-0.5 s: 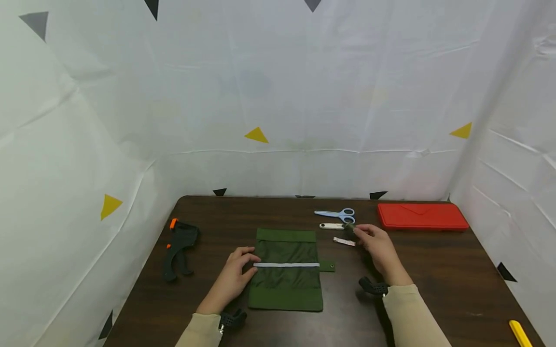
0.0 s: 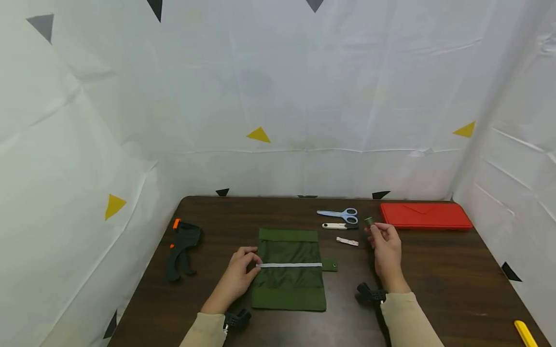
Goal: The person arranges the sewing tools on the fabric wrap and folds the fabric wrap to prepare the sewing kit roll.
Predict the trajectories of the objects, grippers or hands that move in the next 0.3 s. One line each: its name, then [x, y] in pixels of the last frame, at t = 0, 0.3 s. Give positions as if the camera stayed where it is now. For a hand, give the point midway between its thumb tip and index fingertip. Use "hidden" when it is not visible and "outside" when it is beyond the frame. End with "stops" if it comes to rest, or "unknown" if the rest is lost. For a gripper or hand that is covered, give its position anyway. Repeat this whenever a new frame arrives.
dark green thread spool: [369, 224] [352, 219]
right hand: [368, 222] [352, 218]

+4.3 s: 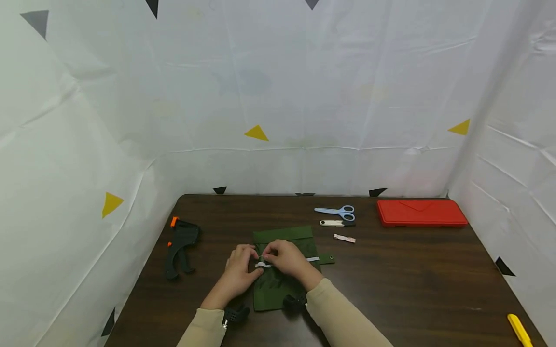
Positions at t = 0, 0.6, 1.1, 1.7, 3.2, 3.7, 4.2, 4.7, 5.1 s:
right hand: [266, 254] [268, 255] [267, 255] [268, 252] [355, 227] [351, 231] stops

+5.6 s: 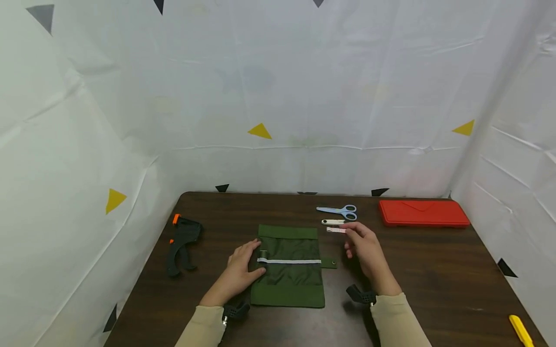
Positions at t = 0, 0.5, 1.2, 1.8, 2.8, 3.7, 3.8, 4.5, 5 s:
small pink needle case: [337, 230] [294, 241] [282, 249] [280, 252] [275, 263] stops
left hand: [266, 251] [267, 252] [274, 254] [276, 259] [276, 256] [269, 253] stops
right hand: [342, 226] [301, 234] [290, 238] [287, 240] [280, 248] [272, 258] stops

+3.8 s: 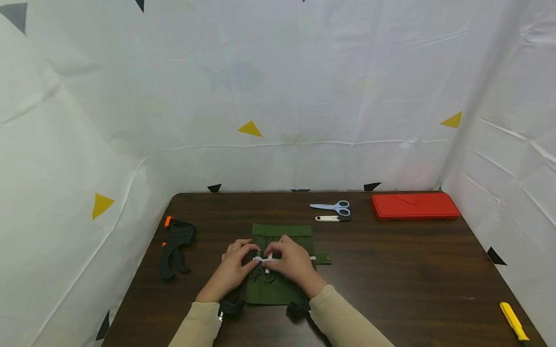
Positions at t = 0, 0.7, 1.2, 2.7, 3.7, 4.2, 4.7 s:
right hand: [267, 257] [268, 257] [268, 256] [320, 219] [337, 218] [337, 221] [334, 224]

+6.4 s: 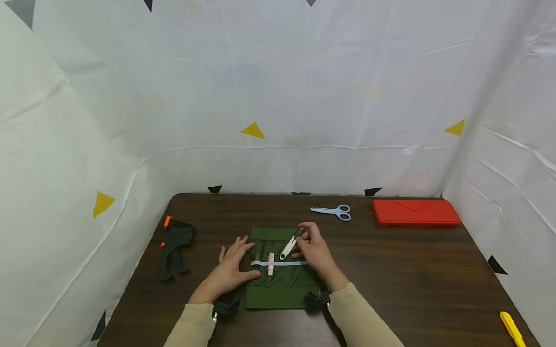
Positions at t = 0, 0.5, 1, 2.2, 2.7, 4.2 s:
white thread snips with dark blades: [291, 245] [290, 247] [291, 246] [284, 253] [283, 262] [282, 266]
left hand: [261, 254] [261, 252] [282, 261] [282, 259] [281, 259] [263, 257]
right hand: [299, 229] [296, 231] [298, 230] [289, 234] [284, 241] [287, 242]

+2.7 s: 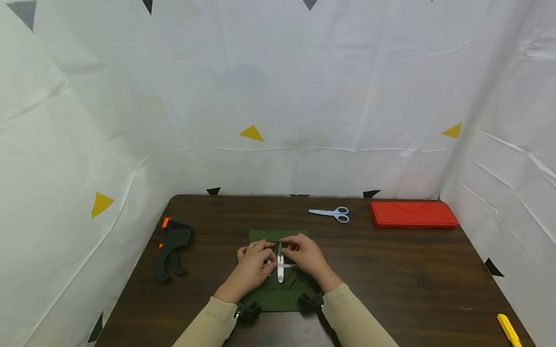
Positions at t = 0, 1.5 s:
left hand: [279, 261] [261, 258]

